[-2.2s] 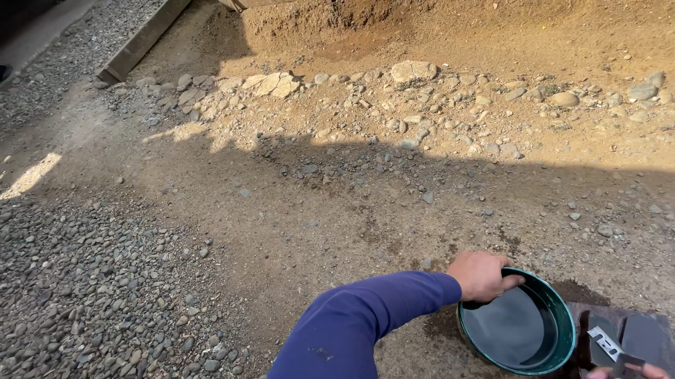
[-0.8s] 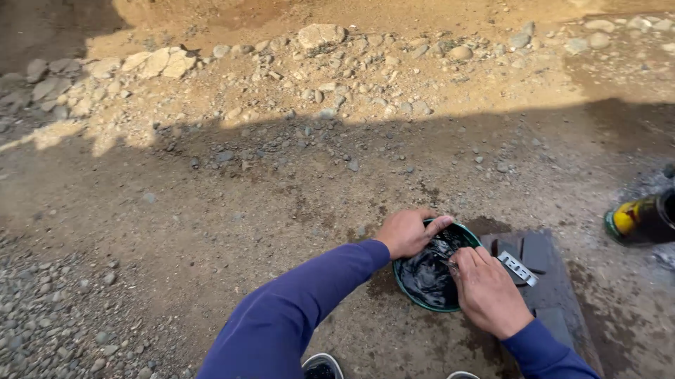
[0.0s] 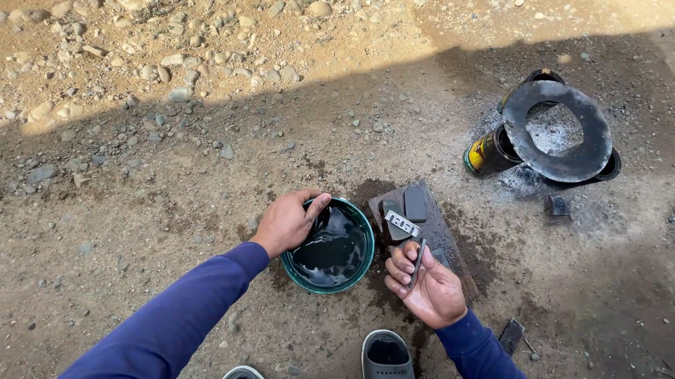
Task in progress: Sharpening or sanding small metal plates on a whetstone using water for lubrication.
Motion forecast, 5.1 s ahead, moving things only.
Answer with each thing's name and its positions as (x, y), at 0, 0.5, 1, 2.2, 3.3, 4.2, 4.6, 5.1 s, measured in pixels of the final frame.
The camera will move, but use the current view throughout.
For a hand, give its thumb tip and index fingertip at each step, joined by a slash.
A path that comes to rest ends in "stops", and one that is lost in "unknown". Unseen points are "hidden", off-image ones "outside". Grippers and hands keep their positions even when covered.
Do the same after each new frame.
slotted metal blade plate: (418, 263) (407, 257) (450, 289) (448, 279) (443, 272) (458, 298) (456, 283) (447, 270)
right hand: (427, 244)/(416, 260) (411, 256)/(406, 250) (443, 292)/(457, 265) (447, 289)/(451, 264) (442, 287)/(456, 265) (453, 291)/(471, 272) (452, 286)/(469, 265) (445, 283)/(459, 261)

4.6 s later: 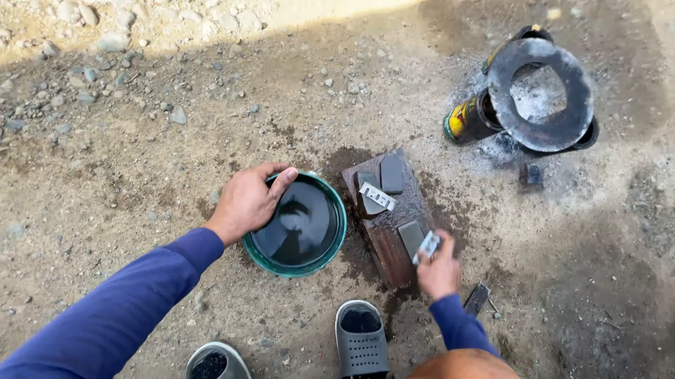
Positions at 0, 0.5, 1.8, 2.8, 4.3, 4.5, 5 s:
slotted metal blade plate: (426, 247) (419, 236) (423, 231) (421, 249) (419, 243) (417, 263) (417, 229)
right hand: (422, 251)/(439, 230) (416, 249)/(430, 227) (421, 241)/(433, 218) (418, 256)/(423, 232) (419, 254)/(432, 232) (416, 266)/(429, 244) (418, 241)/(429, 221)

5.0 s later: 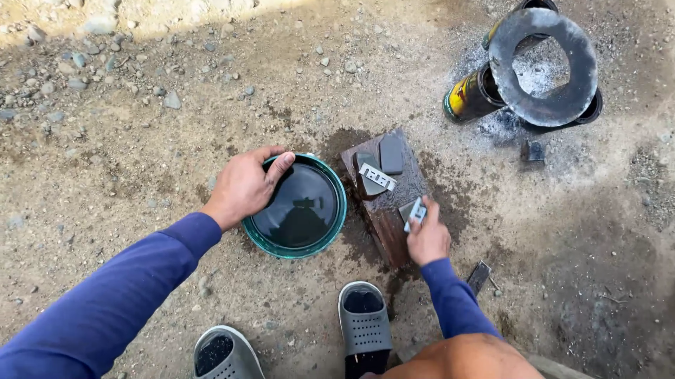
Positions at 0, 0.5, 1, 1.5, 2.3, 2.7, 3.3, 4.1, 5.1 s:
slotted metal blade plate: (415, 215) (420, 247) (419, 208) (441, 188) (419, 234) (422, 238) (423, 234) (416, 237) (421, 249)
right hand: (415, 227)/(427, 206) (418, 242)/(430, 219) (419, 227)/(430, 206) (436, 199)/(452, 174) (415, 249)/(425, 220) (408, 248)/(430, 225) (407, 237)/(430, 217) (408, 251)/(420, 224) (412, 257)/(425, 232)

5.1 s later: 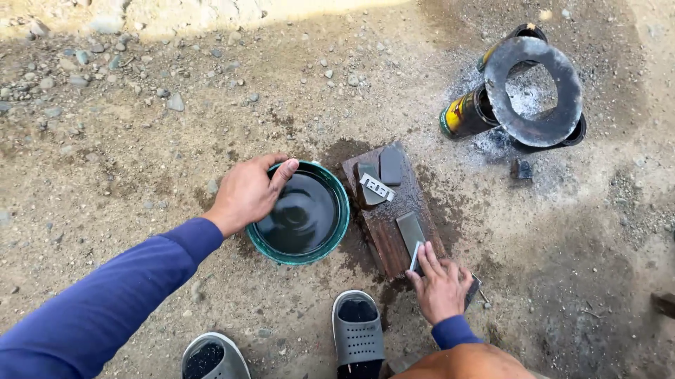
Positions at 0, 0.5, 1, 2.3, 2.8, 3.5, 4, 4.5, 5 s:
slotted metal blade plate: (418, 258) (417, 256) (358, 314) (346, 312) (344, 307) (357, 310) (357, 312) (350, 304) (315, 282)
left hand: (295, 163)/(285, 161) (322, 253)/(307, 202) (363, 374)/(368, 278) (346, 358)/(360, 279) (344, 357)/(355, 271) (364, 352)/(380, 282) (359, 348)/(374, 282) (353, 344)/(364, 268) (331, 329)/(319, 241)
right hand: (409, 266)/(422, 240) (425, 241)/(425, 228) (373, 291)/(355, 263) (353, 306)/(329, 280) (353, 302)/(328, 277) (359, 313)/(364, 267) (363, 327)/(393, 303) (387, 283)/(395, 279) (402, 249)/(423, 233)

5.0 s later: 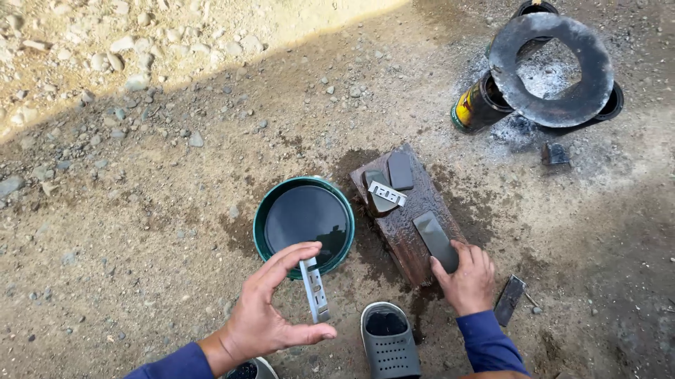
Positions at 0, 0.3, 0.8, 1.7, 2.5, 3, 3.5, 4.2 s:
slotted metal blade plate: (314, 290) (305, 303) (280, 321) (380, 304) (430, 276) (422, 266) (422, 254) (421, 264)
long gray whetstone: (437, 241) (422, 182) (424, 194) stops
short dark gray whetstone: (401, 171) (401, 171) (369, 137) hidden (414, 253) stops
left hand: (333, 336)/(316, 249) (322, 352)/(308, 263) (284, 329)/(281, 289) (395, 335)/(357, 258) (412, 307)/(413, 252) (297, 243)/(291, 195) (149, 153)/(121, 129) (120, 187)/(99, 185)
right hand: (434, 259)/(456, 240) (418, 193)/(435, 171) (367, 131)/(366, 130) (424, 234)/(425, 224) (430, 279)/(443, 256) (423, 266)/(436, 254) (424, 258)/(440, 248) (423, 254)/(443, 250)

